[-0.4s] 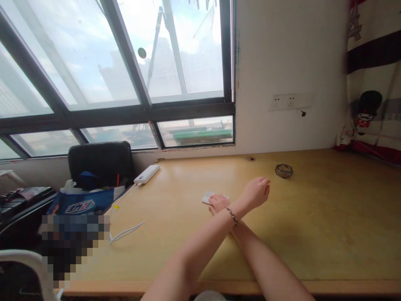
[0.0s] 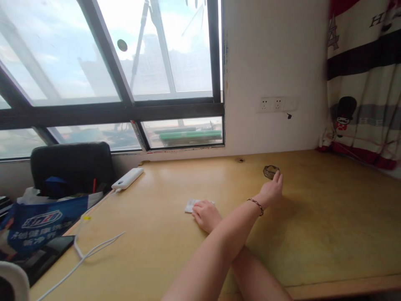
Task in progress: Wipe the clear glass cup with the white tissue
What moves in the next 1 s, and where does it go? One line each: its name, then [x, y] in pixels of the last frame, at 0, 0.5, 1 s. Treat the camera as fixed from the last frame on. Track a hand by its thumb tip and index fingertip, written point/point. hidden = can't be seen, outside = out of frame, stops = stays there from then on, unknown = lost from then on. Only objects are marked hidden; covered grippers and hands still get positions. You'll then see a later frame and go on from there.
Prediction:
clear glass cup: [271, 172] [269, 176] [193, 170]
left hand: [280, 189]/[282, 175] [273, 186]/[272, 179] [195, 178]/[195, 176]

